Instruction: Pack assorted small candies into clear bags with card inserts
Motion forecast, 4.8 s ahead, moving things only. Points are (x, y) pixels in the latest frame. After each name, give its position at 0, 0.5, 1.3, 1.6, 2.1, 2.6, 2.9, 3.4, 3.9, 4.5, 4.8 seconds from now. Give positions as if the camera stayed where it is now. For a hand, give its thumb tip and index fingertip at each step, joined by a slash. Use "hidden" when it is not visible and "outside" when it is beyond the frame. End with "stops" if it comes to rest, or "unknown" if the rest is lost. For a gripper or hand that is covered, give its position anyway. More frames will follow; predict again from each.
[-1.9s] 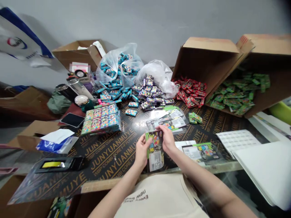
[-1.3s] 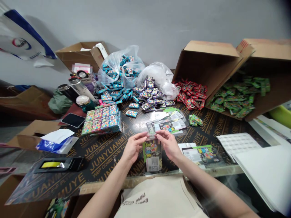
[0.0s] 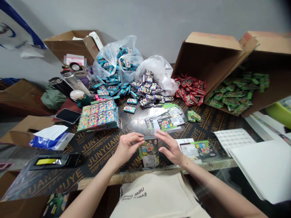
clear bag with card insert: (150, 153) (131, 146) (126, 148) (131, 149) (135, 145) (136, 148) (136, 149) (136, 150) (137, 149) (144, 144) (143, 142)
blue candy packets: (130, 110) (130, 110) (151, 144) (157, 142) (152, 141) hidden hidden hidden hidden hidden hidden
purple candy packets: hidden hidden hidden hidden hidden (144, 103) (144, 105) (146, 137) (160, 139) (160, 142) hidden
left hand: (144, 143)/(145, 144) (115, 145)/(112, 143) (148, 142)/(149, 135) (141, 158)/(145, 138) (145, 154)/(143, 130) (151, 157)/(146, 136) (151, 153)/(144, 133) (146, 132)/(139, 123) (145, 156)/(146, 134) (146, 151)/(146, 130) (147, 147)/(144, 128)
right hand: (158, 151)/(156, 136) (134, 119)/(134, 108) (155, 149)/(151, 131) (157, 152)/(157, 135) (154, 153)/(156, 131) (142, 108)/(151, 97) (141, 110)/(148, 98) (155, 147)/(156, 132) (161, 148)/(160, 131) (161, 154)/(158, 130) (159, 141)/(158, 128)

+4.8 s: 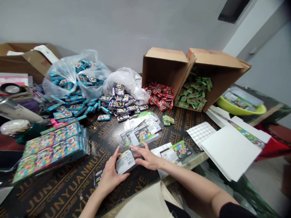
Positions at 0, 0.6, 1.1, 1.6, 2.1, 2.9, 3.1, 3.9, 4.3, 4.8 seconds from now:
clear bag with card insert: (118, 166) (116, 173) (110, 180) (114, 177) (118, 169) (109, 182) (109, 182) (116, 171) (129, 175) (131, 175)
red candy packets: hidden (156, 103) (130, 158) (139, 154) (134, 157) hidden hidden hidden hidden hidden
green candy packets: (167, 121) (167, 121) (167, 121) (167, 121) (167, 121) (138, 145) (131, 154) (132, 156) hidden hidden
left hand: (125, 171)/(118, 148) (126, 177)/(123, 156) (129, 158)/(128, 163) (129, 179)/(125, 155) (126, 173)/(119, 150) (127, 153)/(132, 152) (130, 154)/(131, 158) (127, 174)/(119, 151) (116, 156)/(121, 155) (123, 155)/(122, 154)
right hand: (136, 160)/(132, 144) (158, 106)/(157, 105) (133, 158)/(129, 142) (142, 163)/(138, 147) (138, 172)/(136, 146) (144, 151)/(143, 123) (136, 168)/(135, 136) (135, 166)/(135, 140) (128, 146)/(132, 137) (134, 148)/(133, 148)

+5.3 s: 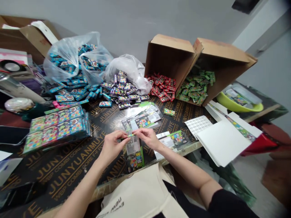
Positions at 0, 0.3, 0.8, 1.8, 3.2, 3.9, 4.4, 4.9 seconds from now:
clear bag with card insert: (134, 152) (134, 153) (134, 151) (131, 154) (129, 153) (126, 156) stops
left hand: (129, 138)/(128, 140) (128, 137)/(134, 136) (128, 137)/(133, 136) (131, 138)/(128, 140) (126, 138)/(128, 134) (126, 142)/(128, 141) (123, 141)/(123, 143) (126, 141)/(123, 142)
right hand: (138, 134)/(135, 133) (161, 132)/(159, 131) (161, 135)/(161, 137) (126, 136)/(130, 135) (164, 130)/(164, 131) (134, 131)/(136, 128) (124, 134)/(124, 127) (125, 139)/(118, 131)

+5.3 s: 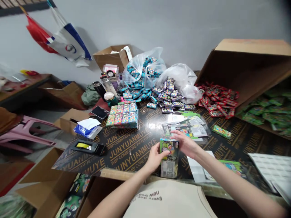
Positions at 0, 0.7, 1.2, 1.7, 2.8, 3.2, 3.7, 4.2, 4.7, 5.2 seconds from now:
clear bag with card insert: (169, 158) (118, 120) (123, 118) (122, 116) stops
small white sticker sheet: (202, 168) (202, 168) (202, 168) (202, 164) (196, 143) (191, 138) (186, 138) (187, 141) (186, 152) (208, 156)
clear bag with card insert: (226, 171) (226, 171) (226, 171) (226, 171) (226, 171) (226, 171) (226, 171) (226, 171) (226, 171) outside
left hand: (170, 150)/(168, 143) (126, 125)/(129, 118) (132, 124)/(133, 116) (167, 148)/(168, 143) (191, 157)/(191, 160) (186, 147)/(175, 129) (181, 141)/(180, 136) (181, 138)/(179, 138) (180, 144)/(175, 145) (196, 148)/(193, 149)
right hand: (175, 134)/(173, 132) (192, 139)/(189, 138) (230, 157)/(228, 156) (216, 171)/(214, 155) (209, 146)/(206, 136) (202, 144)/(205, 131) (200, 143)/(198, 135) (200, 142)/(197, 142) (203, 147)/(202, 146) outside/(288, 150)

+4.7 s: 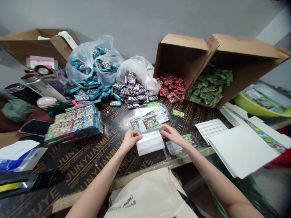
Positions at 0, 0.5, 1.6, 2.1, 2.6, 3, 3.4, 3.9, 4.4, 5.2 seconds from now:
small white sticker sheet: (150, 143) (167, 139) (172, 144) stops
clear bag with card insert: (181, 144) (223, 124) (181, 137) stops
clear bag with card insert: (154, 122) (154, 122) (154, 122) (150, 123) (143, 111) (128, 146) (123, 152) (124, 148) (132, 137) (133, 149)
left hand: (144, 138)/(141, 140) (159, 136)/(157, 138) unknown
right hand: (163, 133)/(163, 133) (213, 116)/(209, 118) (165, 131)/(164, 119) (153, 122)/(152, 113) (152, 106)/(155, 104) (130, 133)/(136, 119) (133, 147)/(132, 139) (129, 135)/(126, 130) (136, 147)/(134, 138) (142, 126)/(138, 129)

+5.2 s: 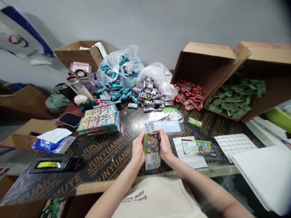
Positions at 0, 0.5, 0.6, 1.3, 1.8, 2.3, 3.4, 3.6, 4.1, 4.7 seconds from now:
clear bag with card insert: (152, 151) (153, 154) (153, 155) (150, 153) (129, 154) (127, 153) (133, 148) (132, 147) (131, 149) (127, 153)
blue candy packets: (133, 106) (133, 106) (133, 106) (133, 106) (130, 105) (140, 136) (149, 143) hidden hidden hidden
purple candy packets: hidden hidden hidden hidden hidden hidden hidden (148, 108) (142, 111) (149, 149)
left hand: (144, 134)/(149, 135) (151, 140)/(151, 138) (151, 139)/(150, 136) (143, 137)/(143, 137) (118, 147)/(117, 145) (138, 130)/(141, 134) (137, 156)/(135, 136) (137, 156)/(137, 137) (140, 149)/(136, 134) (146, 141)/(141, 132)
right hand: (160, 130)/(155, 132) (159, 137)/(157, 134) (160, 136)/(157, 135) (154, 135)/(151, 134) (132, 107)/(132, 106) (142, 145)/(140, 124) (150, 154)/(150, 134) (149, 128)/(149, 118) (139, 116)/(144, 103) (152, 159)/(148, 137)

